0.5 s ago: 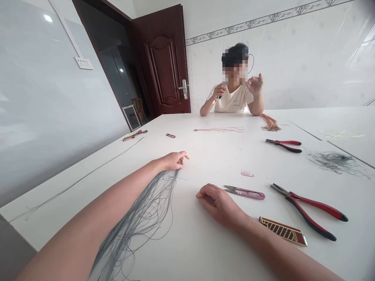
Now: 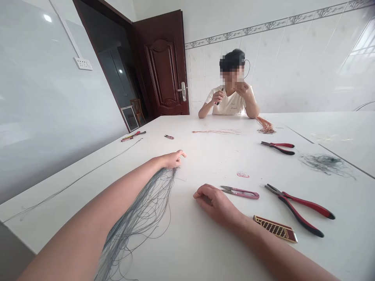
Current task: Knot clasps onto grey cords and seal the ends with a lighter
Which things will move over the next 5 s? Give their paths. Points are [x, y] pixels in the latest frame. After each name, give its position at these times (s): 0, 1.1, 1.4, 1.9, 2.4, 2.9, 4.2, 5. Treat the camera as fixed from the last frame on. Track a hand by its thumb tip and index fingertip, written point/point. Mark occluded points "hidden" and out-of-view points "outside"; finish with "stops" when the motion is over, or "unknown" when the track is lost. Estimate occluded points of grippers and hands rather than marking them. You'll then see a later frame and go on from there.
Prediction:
left hand: [184, 164]/[185, 161] [193, 150]/[192, 132] [191, 156]/[192, 150] [186, 167]/[187, 163] [187, 163]/[187, 159] [188, 166]/[188, 162] unknown
right hand: [201, 198]/[197, 201] [201, 198]/[196, 201] [201, 200]/[196, 202] [201, 199]/[196, 202] [201, 199]/[196, 201] [201, 198]/[196, 201] [251, 142]/[246, 141] [292, 154]/[279, 135]

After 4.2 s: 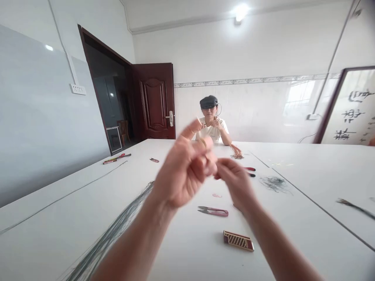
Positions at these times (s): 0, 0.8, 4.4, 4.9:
single grey cord with clasp: hidden [197, 212] [173, 206] [166, 200]
left hand: [209, 138]/[205, 123] [229, 181]/[222, 158] [189, 167]/[189, 160] [177, 173]/[177, 171]
right hand: [213, 168]/[211, 167] [227, 177]/[221, 165] unknown

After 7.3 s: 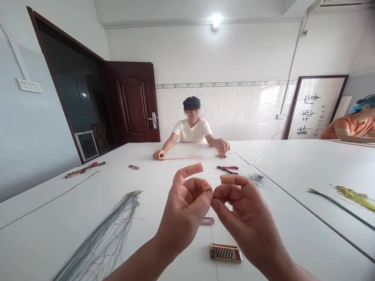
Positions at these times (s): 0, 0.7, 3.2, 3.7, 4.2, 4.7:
single grey cord with clasp: [212, 233] [217, 235] [215, 226] [201, 238] [245, 239] [203, 229]
left hand: [210, 191]/[201, 172] [212, 197]/[206, 174] [210, 197]/[203, 168] [211, 194]/[205, 169] [187, 170]/[177, 153] [196, 182]/[189, 160]
right hand: [214, 198]/[221, 183] [216, 196]/[220, 181] [255, 226]/[252, 201] [213, 214]/[216, 180] unknown

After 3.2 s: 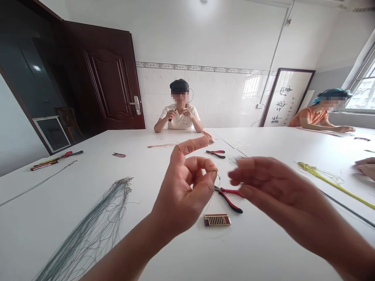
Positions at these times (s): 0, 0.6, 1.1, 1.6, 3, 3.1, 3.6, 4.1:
gold and dark red lighter: [217, 220] [217, 220] [217, 220] [217, 220] [209, 213] [210, 211] [218, 203] [229, 198]
single grey cord with clasp: [220, 195] [206, 208] [244, 204] [206, 201] [206, 191] [206, 188] [209, 206] [218, 208]
left hand: [213, 172]/[207, 144] [212, 169]/[206, 146] [186, 150]/[175, 133] [197, 160]/[189, 139] [204, 181]/[213, 166] [203, 180]/[212, 167] [203, 177]/[208, 163] [212, 175]/[207, 158]
right hand: [252, 192]/[249, 172] [216, 186]/[214, 158] unknown

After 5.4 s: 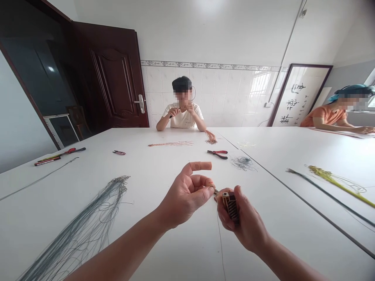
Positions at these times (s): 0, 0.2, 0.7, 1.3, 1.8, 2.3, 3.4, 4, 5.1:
gold and dark red lighter: [230, 207] [232, 212] [236, 213] [233, 215] [234, 216] [235, 216] [234, 217] [233, 217] [221, 210]
single grey cord with clasp: [220, 233] [224, 240] [228, 243] [229, 244] [231, 247] [232, 250] [233, 249] [234, 252] [228, 237]
left hand: [213, 189]/[210, 168] [217, 190]/[213, 170] [221, 195]/[217, 177] [221, 201]/[219, 180] [222, 201]/[220, 179] [221, 199]/[218, 179] [222, 201]/[219, 180] [224, 202]/[219, 181] [215, 186]/[209, 168]
right hand: [232, 185]/[219, 204] [232, 189]/[222, 208] [233, 193]/[226, 201] [231, 195]/[226, 206] [231, 198]/[228, 208] [235, 193]/[227, 207] [233, 199]/[228, 209] [231, 200]/[228, 210] [219, 196]/[215, 209]

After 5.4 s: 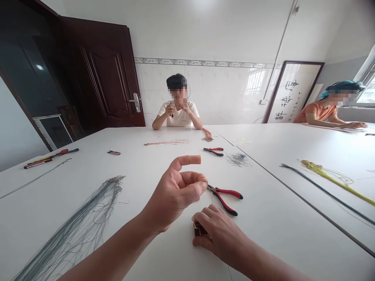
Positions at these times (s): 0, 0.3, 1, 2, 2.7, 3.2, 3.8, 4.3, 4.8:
single grey cord with clasp: [210, 197] [223, 239] [192, 182] [206, 207] [189, 213] [178, 217] [177, 217] [173, 219] [172, 220]
left hand: [206, 183]/[199, 163] [212, 191]/[206, 167] [173, 163]/[167, 167] [189, 176]/[183, 171] unknown
right hand: [197, 244]/[197, 236] [209, 203]/[207, 203] [213, 189]/[214, 189] [214, 191]/[216, 186] [210, 198]/[211, 196] [210, 199]/[210, 198] stops

